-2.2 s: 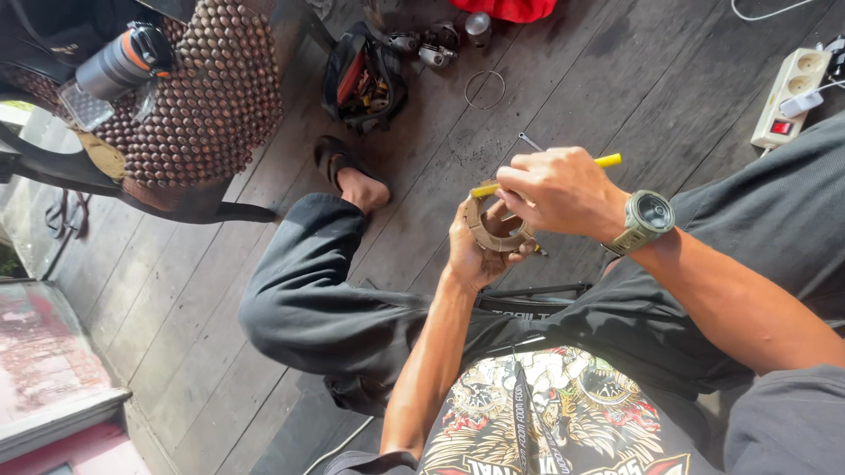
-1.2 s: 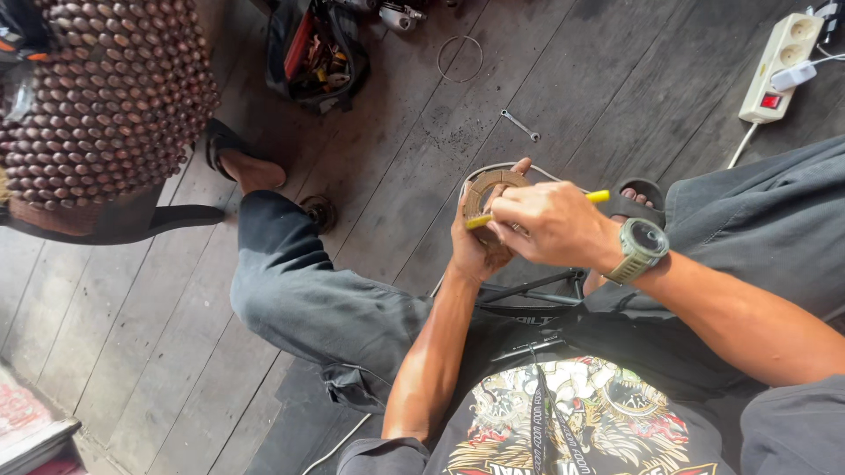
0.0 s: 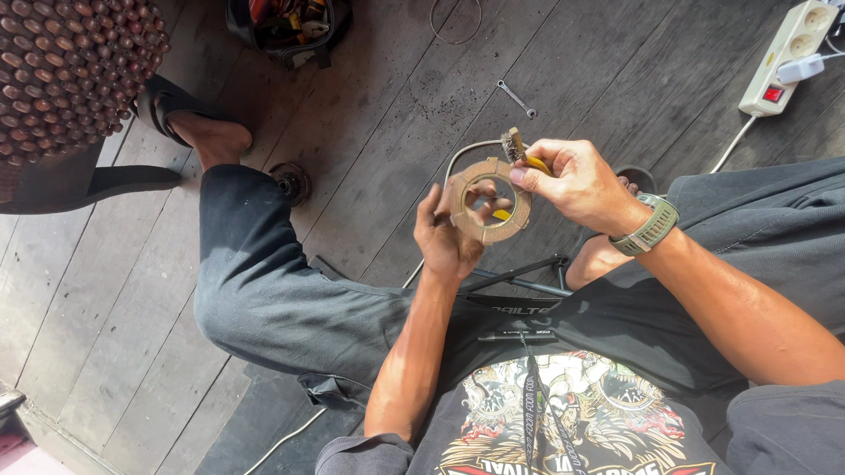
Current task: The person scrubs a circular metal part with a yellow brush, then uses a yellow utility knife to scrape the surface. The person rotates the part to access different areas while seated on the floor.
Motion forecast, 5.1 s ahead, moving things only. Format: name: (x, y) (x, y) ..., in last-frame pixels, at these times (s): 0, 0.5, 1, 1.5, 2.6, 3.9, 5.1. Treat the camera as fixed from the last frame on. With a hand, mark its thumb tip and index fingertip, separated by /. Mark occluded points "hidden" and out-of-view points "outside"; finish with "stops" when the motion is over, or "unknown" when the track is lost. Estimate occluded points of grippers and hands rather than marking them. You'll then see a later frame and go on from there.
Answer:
brown circular metal clutch plate: (490, 201) (480, 204) (484, 207) (478, 204) (417, 201) (444, 209) (476, 226)
yellow wire brush: (539, 165) (548, 147) (544, 177) (545, 168) (544, 175) (519, 176) (519, 176)
yellow utility knife: (500, 214) (500, 214) (500, 214) (500, 214) (500, 214) (533, 110) (530, 256)
left hand: (435, 189)/(471, 173) (422, 183)/(506, 168) (442, 191)/(490, 178) (433, 193)/(484, 172) (372, 208)/(416, 156) (389, 203)/(454, 163) (437, 213)/(479, 187)
right hand: (512, 173)/(510, 172) (526, 161)/(530, 129) (501, 189)/(513, 188) (506, 177)/(516, 176) (524, 182)/(521, 174) (528, 122)/(524, 123) (482, 236)/(492, 209)

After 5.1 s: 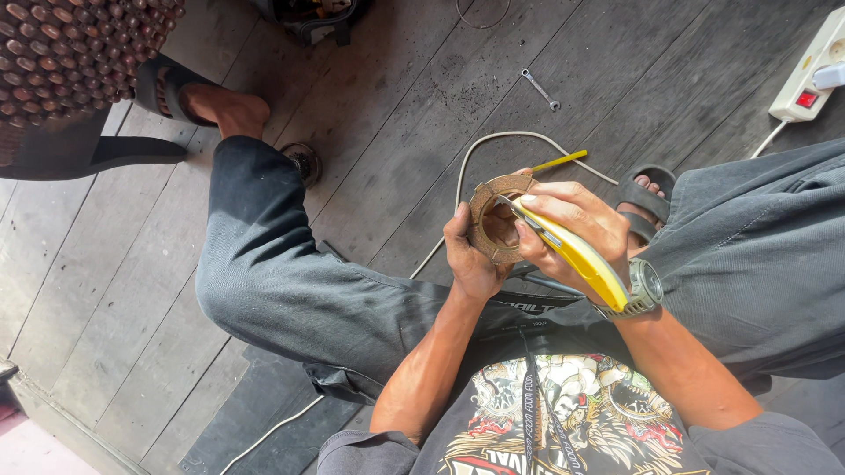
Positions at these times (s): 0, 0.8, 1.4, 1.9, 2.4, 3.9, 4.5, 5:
yellow utility knife: (568, 251) (558, 258) (553, 258) (563, 269) (557, 267) (574, 261) stops
left hand: (460, 202)/(505, 178) (464, 206)/(500, 195) (466, 210)/(508, 189) (469, 209)/(518, 185) (467, 211)/(519, 188) (472, 212)/(518, 202) stops
right hand: (511, 228)/(524, 200) (505, 231)/(510, 210) (510, 223)/(513, 205) (515, 218)/(512, 218) (513, 217)/(516, 211) (520, 217)/(527, 207) stops

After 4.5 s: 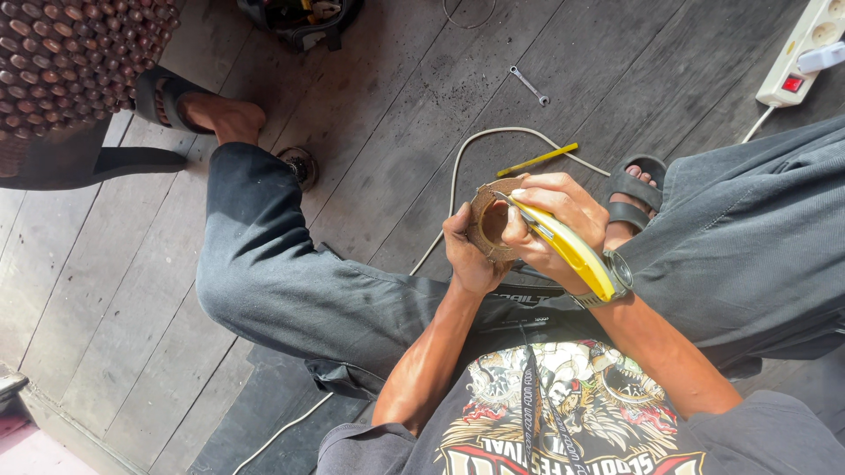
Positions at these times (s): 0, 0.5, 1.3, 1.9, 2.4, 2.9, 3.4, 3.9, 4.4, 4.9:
left hand: (460, 204)/(501, 200) (465, 205)/(504, 199) (462, 205)/(507, 191) (461, 205)/(504, 185) (461, 204)/(506, 180) (462, 202)/(509, 187) (488, 210)/(517, 208) (462, 201)/(506, 196) stops

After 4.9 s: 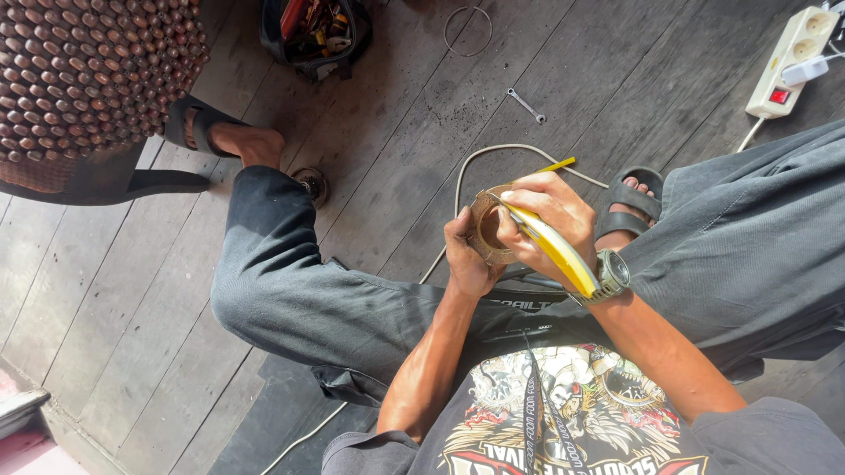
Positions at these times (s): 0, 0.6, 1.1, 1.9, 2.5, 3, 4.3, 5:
yellow utility knife: (552, 247) (553, 248) (554, 253) (549, 251) (576, 210) (541, 239) (543, 256) (547, 249)
left hand: (461, 209)/(502, 204) (464, 211)/(507, 206) (461, 210)/(505, 203) (457, 211)/(501, 232) (458, 219)/(515, 194) (455, 220)/(504, 186) (458, 209)/(507, 194) (463, 212)/(505, 200)
right hand: (498, 208)/(502, 199) (499, 206)/(503, 199) (499, 208)/(502, 205) (495, 214)/(497, 207) (524, 181)/(545, 172) (494, 206)/(501, 203) (498, 218)/(505, 219) (499, 210)/(511, 211)

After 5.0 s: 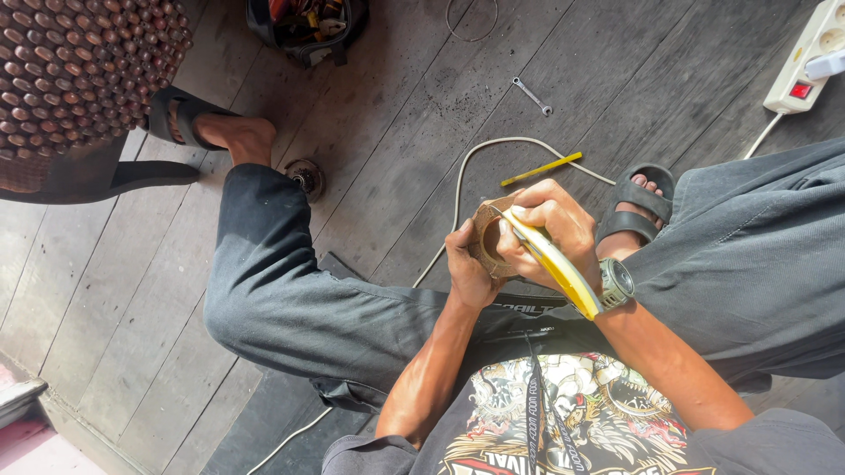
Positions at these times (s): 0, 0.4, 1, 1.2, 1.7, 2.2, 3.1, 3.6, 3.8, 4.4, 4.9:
brown circular metal clutch plate: (495, 237) (495, 238) (496, 236) (496, 237) (496, 235) (498, 236) (522, 225) (519, 216) (525, 218) (514, 212) (506, 216)
yellow utility knife: (554, 263) (557, 261) (559, 261) (559, 260) (559, 258) (562, 254) (601, 212) (592, 192) (599, 191) (596, 236) (576, 246)
left hand: (466, 220)/(511, 208) (465, 221)/(507, 207) (467, 222)/(500, 210) (468, 220)/(504, 210) (465, 220)/(503, 210) (467, 219)/(501, 212) (479, 211)/(510, 177) (466, 186)/(514, 181) (492, 187)/(526, 187) (496, 200)/(498, 187) (493, 207)/(493, 198)
right hand: (504, 219)/(517, 222) (503, 223)/(517, 224) (505, 221)/(518, 223) (505, 222)/(518, 222) (504, 219)/(518, 221) (504, 219)/(516, 219) (549, 174)/(563, 170) (546, 156)/(564, 153) (550, 157)/(567, 154) (533, 200)/(551, 194) (515, 214)/(526, 210)

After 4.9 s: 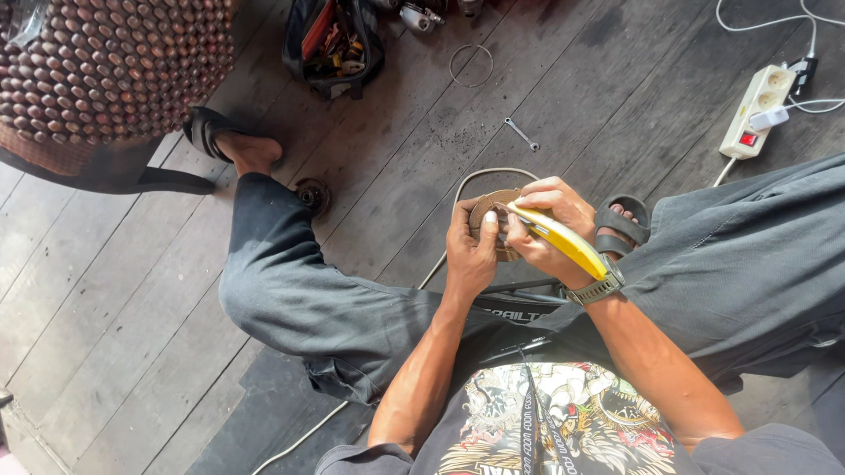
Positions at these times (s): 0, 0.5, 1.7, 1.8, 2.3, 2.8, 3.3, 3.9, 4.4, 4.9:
yellow utility knife: (560, 239) (551, 242) (548, 238) (550, 244) (551, 245) (552, 241) (552, 245) (578, 225) (557, 247) (548, 250)
left hand: (488, 214)/(488, 207) (486, 218)/(490, 214) (487, 218)/(489, 211) (487, 218)/(490, 213) (488, 219)/(489, 213) (484, 218)/(488, 210) (487, 218)/(490, 212) (456, 201)/(493, 216) (488, 218)/(492, 212) (488, 223)/(493, 214)
right hand: (507, 211)/(516, 206) (501, 212)/(508, 204) (499, 210)/(508, 198) (500, 215)/(506, 205) (499, 215)/(506, 204) (500, 210)/(504, 201) (499, 217)/(505, 206) (523, 204)/(531, 196) (504, 215)/(511, 207) (501, 213)/(506, 208)

